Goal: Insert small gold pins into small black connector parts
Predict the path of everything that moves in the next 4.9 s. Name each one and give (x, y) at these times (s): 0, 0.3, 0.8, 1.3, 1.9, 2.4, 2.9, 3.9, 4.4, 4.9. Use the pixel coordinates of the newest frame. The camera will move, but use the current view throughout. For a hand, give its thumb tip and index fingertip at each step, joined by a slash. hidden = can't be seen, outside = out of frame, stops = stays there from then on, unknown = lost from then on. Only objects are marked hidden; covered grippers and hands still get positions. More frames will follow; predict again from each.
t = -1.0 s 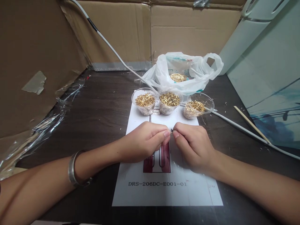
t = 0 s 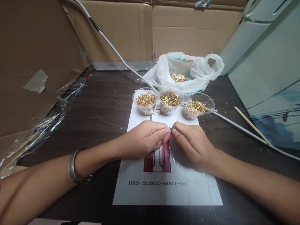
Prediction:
small black connector part: (171, 129) (171, 130) (171, 131) (171, 131) (172, 130) (173, 131) (171, 135) (168, 135) (168, 134) (168, 132)
small gold pin: hidden (170, 131) (170, 132) (171, 134) (168, 133) (168, 131) (168, 137) stops
left hand: (171, 131)/(159, 145) (171, 132)/(158, 147) (171, 133)/(160, 149) (176, 141)/(169, 154) (172, 139)/(177, 155) (173, 138)/(172, 156) (171, 144)/(149, 158) (169, 141)/(149, 154) (168, 139)/(149, 155) (168, 138)/(151, 153)
right hand: (174, 131)/(183, 143) (173, 129)/(184, 144) (172, 130)/(180, 147) (173, 130)/(180, 147) (173, 128)/(185, 142) (175, 131)/(189, 141) (174, 132)/(189, 142) (169, 132)/(185, 145) (169, 132)/(182, 144) (170, 131)/(182, 144)

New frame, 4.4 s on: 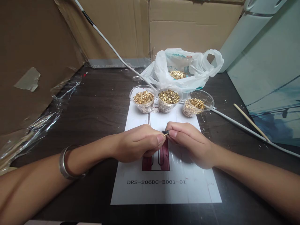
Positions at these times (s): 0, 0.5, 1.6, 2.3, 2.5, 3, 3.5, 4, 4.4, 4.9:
left hand: (166, 138)/(147, 154) (166, 136)/(148, 152) (169, 140)/(147, 155) (169, 141)/(149, 153) (168, 139)/(149, 151) (167, 138)/(151, 150) (167, 135)/(151, 150) (167, 135)/(154, 151) (167, 136)/(150, 151) (168, 139)/(151, 152)
right hand: (167, 130)/(181, 142) (168, 130)/(180, 142) (168, 133)/(185, 146) (168, 134)/(184, 149) (171, 133)/(183, 149) (171, 131)/(178, 151) (170, 131)/(174, 151) (168, 137)/(173, 157) (170, 133)/(184, 150) (171, 133)/(185, 146)

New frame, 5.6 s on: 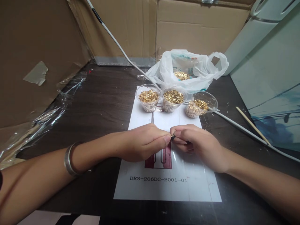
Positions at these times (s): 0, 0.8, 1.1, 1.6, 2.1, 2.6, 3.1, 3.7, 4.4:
small black connector part: (172, 137) (172, 135) (173, 132) (174, 133) (174, 136) (173, 140) (173, 138) (178, 139) (184, 140)
left hand: (172, 139)/(156, 150) (172, 138)/(155, 149) (172, 135)/(154, 148) (171, 136)/(155, 149) (172, 137)/(154, 151) (171, 142)/(151, 153) (172, 141)/(152, 150) (175, 141)/(154, 152) (175, 143)/(166, 156)
right hand: (176, 133)/(190, 144) (173, 129)/(188, 144) (174, 127)/(189, 142) (176, 130)/(188, 145) (176, 132)/(189, 147) (175, 138)/(190, 152) (173, 136)/(189, 149) (185, 139)/(184, 137) (196, 104)/(193, 102)

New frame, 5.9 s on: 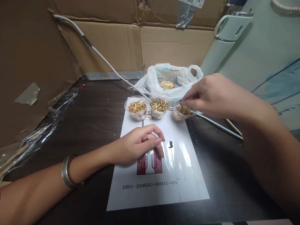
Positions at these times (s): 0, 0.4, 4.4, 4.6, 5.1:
small gold pin: (181, 103) (176, 104) hidden hidden (159, 129)
left hand: (163, 140)/(161, 144) (161, 134)/(163, 141) (158, 131)/(159, 134) (159, 132)/(160, 135) (160, 134)/(164, 139)
right hand: (185, 102)/(188, 109) (179, 104)/(180, 111) unknown

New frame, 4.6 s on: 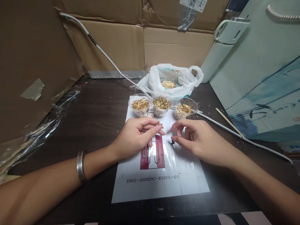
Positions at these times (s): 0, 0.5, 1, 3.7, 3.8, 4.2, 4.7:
small gold pin: (159, 124) (161, 125) (162, 124) (164, 127) stops
left hand: (162, 128)/(162, 131) (163, 130)/(167, 135) (164, 129)/(170, 133) (165, 132)/(169, 136) stops
right hand: (173, 138)/(171, 136) (165, 130)/(160, 129) (171, 123)/(169, 124) unknown

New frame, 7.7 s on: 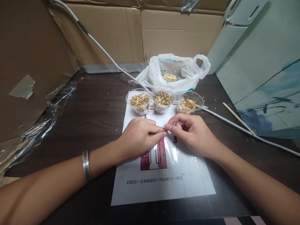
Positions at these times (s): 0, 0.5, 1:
left hand: (165, 133)/(159, 144) (165, 133)/(158, 144) (164, 132)/(166, 132)

